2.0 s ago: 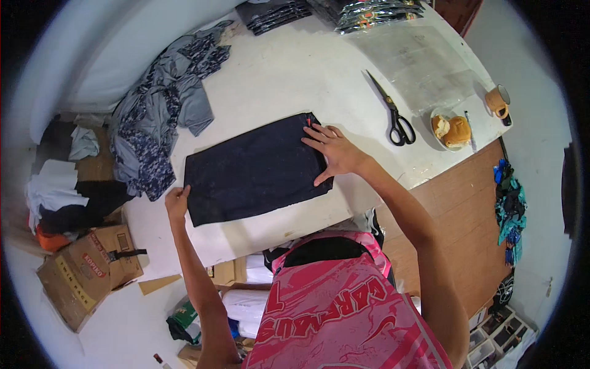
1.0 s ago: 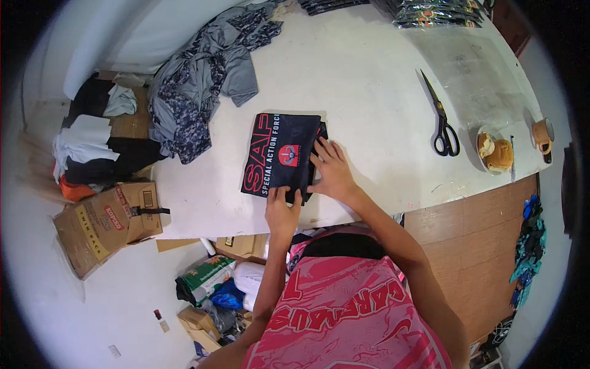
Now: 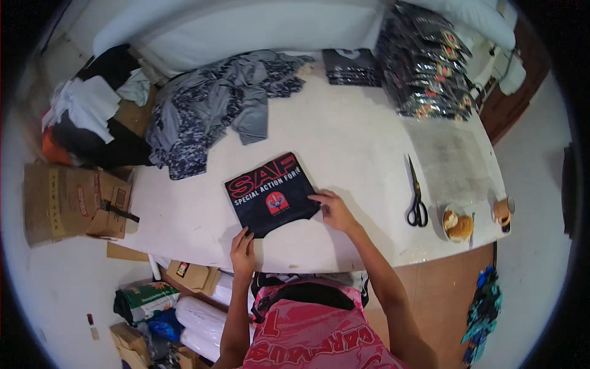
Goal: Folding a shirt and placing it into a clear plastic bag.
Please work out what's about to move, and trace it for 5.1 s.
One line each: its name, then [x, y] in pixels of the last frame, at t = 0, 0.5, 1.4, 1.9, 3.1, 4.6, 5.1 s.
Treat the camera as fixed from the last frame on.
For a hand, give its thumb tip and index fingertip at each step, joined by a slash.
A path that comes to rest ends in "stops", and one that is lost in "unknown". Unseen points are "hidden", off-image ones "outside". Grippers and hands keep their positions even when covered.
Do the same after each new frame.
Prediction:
black printed shirt: [272, 195] [278, 197] [289, 187] [308, 219] [319, 221] [323, 230] [328, 228]
left hand: [251, 242]/[251, 235] [249, 237]/[247, 231] [262, 223]/[260, 213] [259, 202]/[260, 197] [273, 229]/[268, 227] [307, 184]/[303, 183] [305, 180]/[303, 180]
right hand: [325, 208]/[312, 197] [327, 217]/[324, 209] [326, 212]/[323, 203] [351, 192]/[353, 184] [377, 210]/[379, 202] [357, 195]/[359, 190] [367, 180]/[368, 180]

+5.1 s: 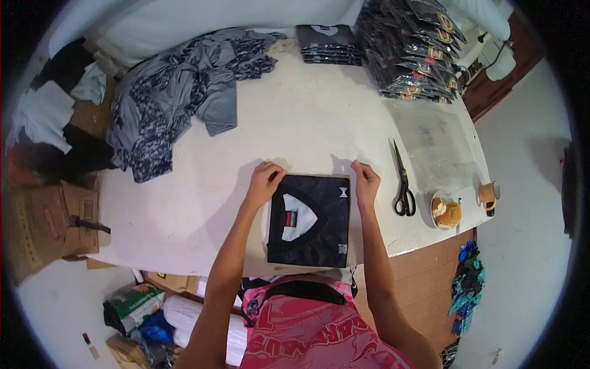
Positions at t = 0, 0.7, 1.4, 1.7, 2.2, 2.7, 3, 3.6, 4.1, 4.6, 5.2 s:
black printed shirt: [310, 220] [307, 211] [280, 177] [283, 181] [283, 179] [283, 189] stops
left hand: [282, 171]/[279, 171] [278, 183]/[275, 173] [256, 198]/[247, 185] [259, 198]/[251, 184] [249, 198]/[243, 189] [284, 164]/[275, 145] [282, 165]/[273, 144] [276, 175]/[268, 155] stops
right hand: [349, 167]/[350, 167] [313, 252]/[309, 236] [308, 213]/[311, 195] [326, 220]/[329, 208] [323, 196]/[329, 187] [287, 170]/[296, 150] [286, 171]/[295, 150] [406, 156]/[422, 145] [423, 157]/[424, 157] [428, 145]/[428, 148] [447, 168]/[457, 163]

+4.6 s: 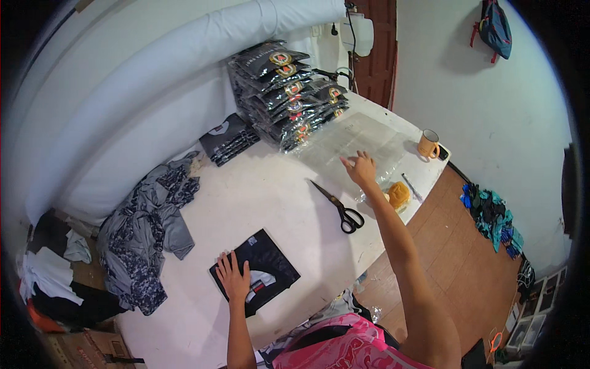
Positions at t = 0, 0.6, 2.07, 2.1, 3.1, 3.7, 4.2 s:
clear plastic bag: [355, 152] [351, 154] [281, 203] [277, 200] [246, 236] [242, 257] [236, 255]
left hand: [246, 263]/[231, 252] [245, 266]/[230, 254] [259, 272]/[290, 254] [260, 276]/[293, 255] [239, 259]/[243, 257] [245, 266]/[250, 266] [236, 270]/[242, 270]
right hand: [346, 158]/[349, 161] [381, 159]/[386, 148] [252, 132]/[236, 132] [248, 130]/[232, 130] [281, 253]/[262, 256] [272, 282]/[267, 281] [289, 277]/[286, 278]

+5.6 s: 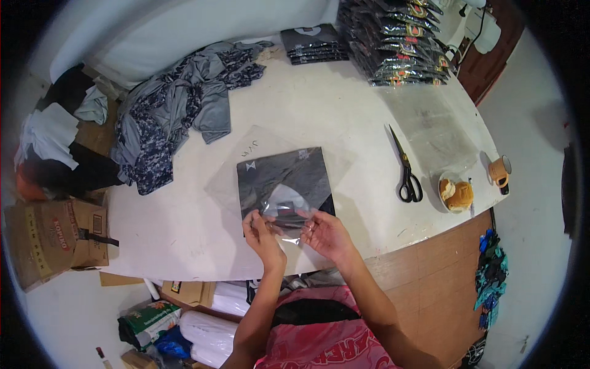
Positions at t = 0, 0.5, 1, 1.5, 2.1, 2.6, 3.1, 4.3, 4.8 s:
clear plastic bag: [279, 180] [285, 208] [306, 212] [307, 210] [302, 212] [305, 211] [307, 210] [308, 208] [322, 168]
left hand: [254, 215]/[258, 213] [313, 247]/[309, 233] [322, 217]/[314, 194] [324, 218]/[316, 195] [322, 218]/[314, 195] [323, 218]/[315, 196] [324, 218]/[315, 196] [324, 218]/[318, 196] [340, 227]/[340, 200]
right hand: [314, 215]/[303, 212] [339, 221]/[337, 223] [366, 221]/[363, 224] [353, 204]/[346, 210] [371, 202]/[363, 205] [360, 188]/[355, 194] [374, 183]/[364, 188] [366, 207]/[366, 201] [358, 206]/[351, 194]

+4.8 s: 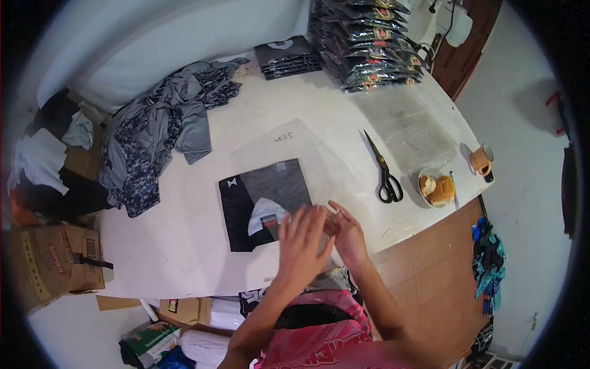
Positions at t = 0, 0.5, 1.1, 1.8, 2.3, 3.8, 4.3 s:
black printed shirt: [265, 204] [265, 204] [265, 204] [265, 204] [265, 204] [276, 209] [270, 210]
clear plastic bag: [300, 180] [295, 178] [293, 185] [292, 192] [280, 174] [243, 148] [251, 140]
left hand: [322, 234]/[318, 209] [299, 231]/[301, 205] [294, 227]/[297, 201] [307, 240]/[305, 210] [282, 239]/[285, 209] [220, 173]/[216, 168] [222, 165]/[221, 158]
right hand: [339, 213]/[331, 202] [321, 218]/[316, 198] [298, 226]/[297, 196] [290, 225]/[285, 197] [265, 189]/[274, 161] [248, 177]/[250, 157] [296, 186]/[297, 174]

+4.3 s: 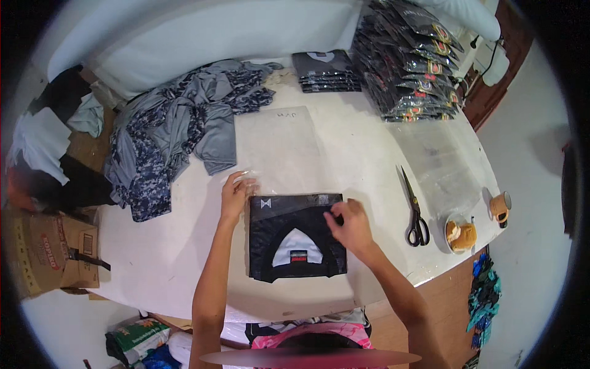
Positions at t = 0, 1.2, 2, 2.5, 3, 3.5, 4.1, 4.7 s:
black printed shirt: [297, 236] [297, 236] [297, 236] [297, 236] [293, 249] [297, 256] [297, 258] [297, 263]
clear plastic bag: [284, 159] [298, 157] [310, 162] [313, 165] [319, 172] [315, 177] [318, 180] [326, 186]
left hand: [247, 179]/[246, 171] [248, 188]/[248, 180] [253, 187]/[253, 181] [255, 188]/[254, 180] [271, 210]/[270, 190] [273, 218]/[265, 196] [272, 218]/[268, 201] [271, 217]/[271, 204]
right hand: [327, 217]/[330, 205] [352, 211]/[352, 205] [354, 221]/[353, 217] [353, 231]/[352, 227] [348, 241]/[346, 237] [351, 245]/[350, 239] [357, 241]/[356, 238] [356, 259]/[354, 257]

